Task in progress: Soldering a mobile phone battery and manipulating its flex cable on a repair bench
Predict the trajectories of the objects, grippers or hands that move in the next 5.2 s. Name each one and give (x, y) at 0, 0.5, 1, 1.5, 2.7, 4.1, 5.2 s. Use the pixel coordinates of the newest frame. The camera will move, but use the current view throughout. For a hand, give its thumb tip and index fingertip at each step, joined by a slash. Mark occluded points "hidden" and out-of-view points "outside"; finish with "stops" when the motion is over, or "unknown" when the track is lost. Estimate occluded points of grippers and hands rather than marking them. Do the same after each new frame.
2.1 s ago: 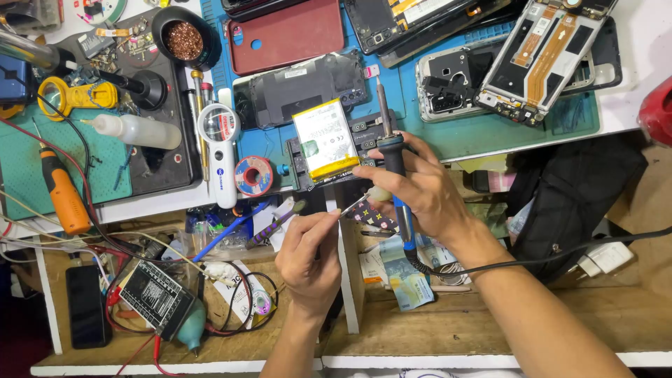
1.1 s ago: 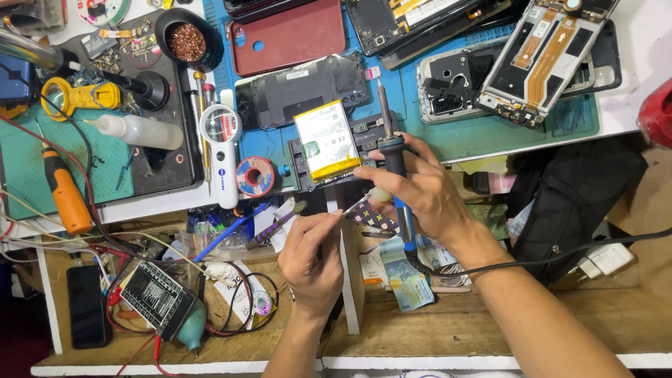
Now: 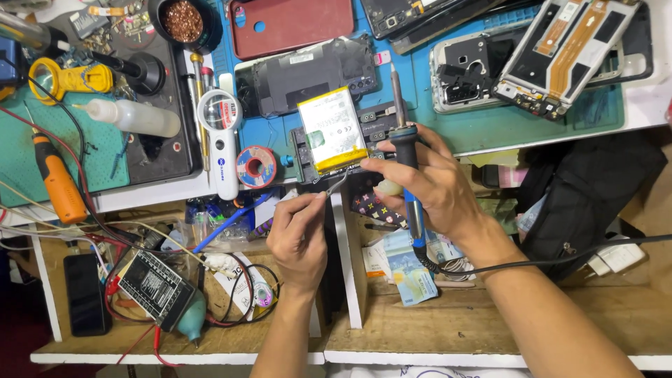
curved metal tweezers: (321, 197) (327, 195) (328, 194) (324, 200) (327, 197) (312, 208) (327, 213)
left hand: (318, 203)/(324, 196) (324, 200)/(330, 194) (323, 198)/(331, 193) (320, 204)/(323, 198) (324, 204)/(328, 196) (326, 202)/(325, 192) (343, 189)/(340, 187)

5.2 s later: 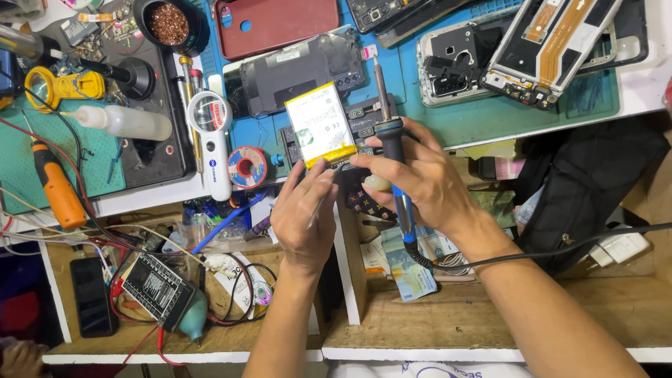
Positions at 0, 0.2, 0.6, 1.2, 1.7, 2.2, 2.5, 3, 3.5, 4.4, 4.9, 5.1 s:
blue and black soldering iron: (395, 153) (394, 153) (394, 153) (394, 152) (394, 152) (394, 152) (394, 152) (394, 152) (396, 156) (410, 182) (419, 190) (415, 206)
curved metal tweezers: (316, 211) (326, 220) (331, 225) (328, 222) (326, 222) (324, 221) (324, 220) (326, 218) (250, 239) (85, 172) (107, 156) (107, 156)
flux syringe: (377, 182) (376, 182) (376, 183) (376, 182) (376, 182) (376, 183) (375, 183) (376, 184) (379, 185) (383, 218) (392, 237) (389, 259)
left hand: (331, 187)/(328, 185) (338, 192)/(334, 188) (337, 197)/(337, 192) (340, 192)/(337, 188) (338, 193)/(335, 188) (336, 192)/(335, 189) (336, 191)/(335, 189) (338, 189)/(336, 188) (268, 230)/(266, 223) (90, 175)/(77, 171) (127, 184)/(120, 172) (380, 254)/(367, 211)
right hand: (366, 181)/(358, 157) (367, 182)/(359, 157) (366, 182)/(359, 157) (367, 181)/(359, 158) (368, 181)/(359, 158) (367, 181)/(359, 158) (366, 182)/(358, 159) (367, 182)/(358, 159) (366, 186)/(360, 161) (371, 205)/(364, 187) (368, 222)/(376, 208) (361, 246)/(373, 227)

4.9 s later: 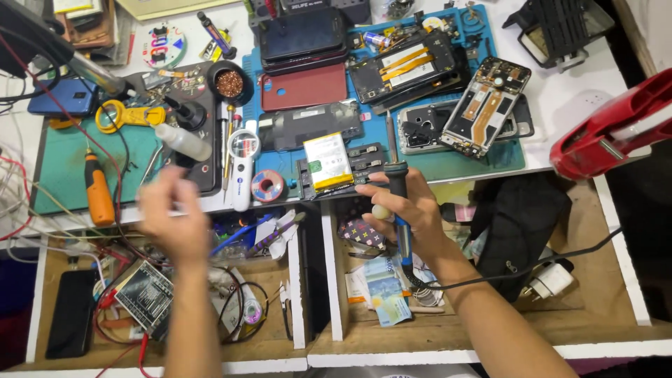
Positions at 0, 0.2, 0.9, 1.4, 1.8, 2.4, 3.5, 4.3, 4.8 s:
blue and black soldering iron: (398, 189) (395, 194) (538, 181) (547, 176) (432, 230) (378, 249) (387, 229) (368, 232) (370, 229)
flux syringe: (380, 210) (379, 218) (430, 154) (441, 152) (438, 157) stops
red and blue solder wire spool: (267, 185) (267, 185) (267, 185) (267, 185) (267, 185) (276, 185) hidden hidden (315, 251)
left hand: (180, 180)/(180, 169) (369, 242)/(362, 206) (433, 173)/(429, 156) (443, 172)/(428, 139) (268, 240)/(278, 215) (286, 187)/(270, 169) (250, 173)/(261, 182) (349, 256)/(349, 265) (342, 244)/(346, 241)
right hand: (363, 211)/(369, 200) (359, 223)/(367, 209) (557, 214)/(587, 163) (533, 213)/(555, 180) (407, 236)/(425, 230) (363, 252)/(370, 242) (367, 242)/(358, 230) (348, 251)/(351, 249) (350, 246)/(351, 243)

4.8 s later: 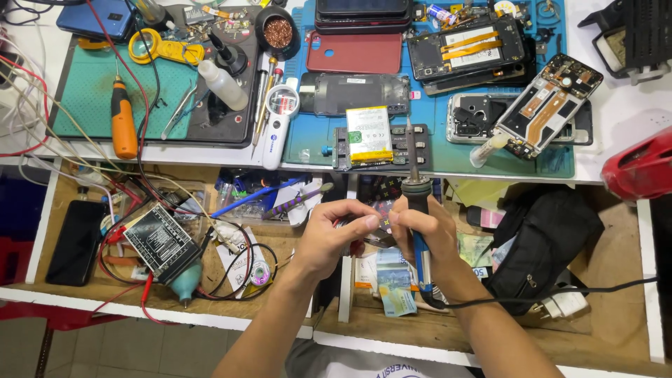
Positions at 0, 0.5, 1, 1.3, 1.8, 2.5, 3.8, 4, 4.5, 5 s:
blue and black soldering iron: (418, 206) (426, 201) (449, 194) (442, 198) (436, 201) (422, 208) (406, 200) stops
red and blue solder wire spool: (344, 222) (346, 226) (314, 212) (325, 186) hidden hidden hidden hidden hidden hidden
left hand: (377, 218)/(380, 217) (382, 219)/(380, 221) (344, 201)/(344, 201) (346, 167)/(347, 170) (362, 174)/(358, 177) (364, 171)/(357, 177) (366, 167)/(357, 178) stops
right hand: (393, 220)/(395, 216) (388, 216)/(399, 214) (416, 210)/(420, 204) (445, 218)/(444, 170) (419, 193)/(432, 190) (422, 211)/(427, 204) (404, 209)/(411, 201) stops

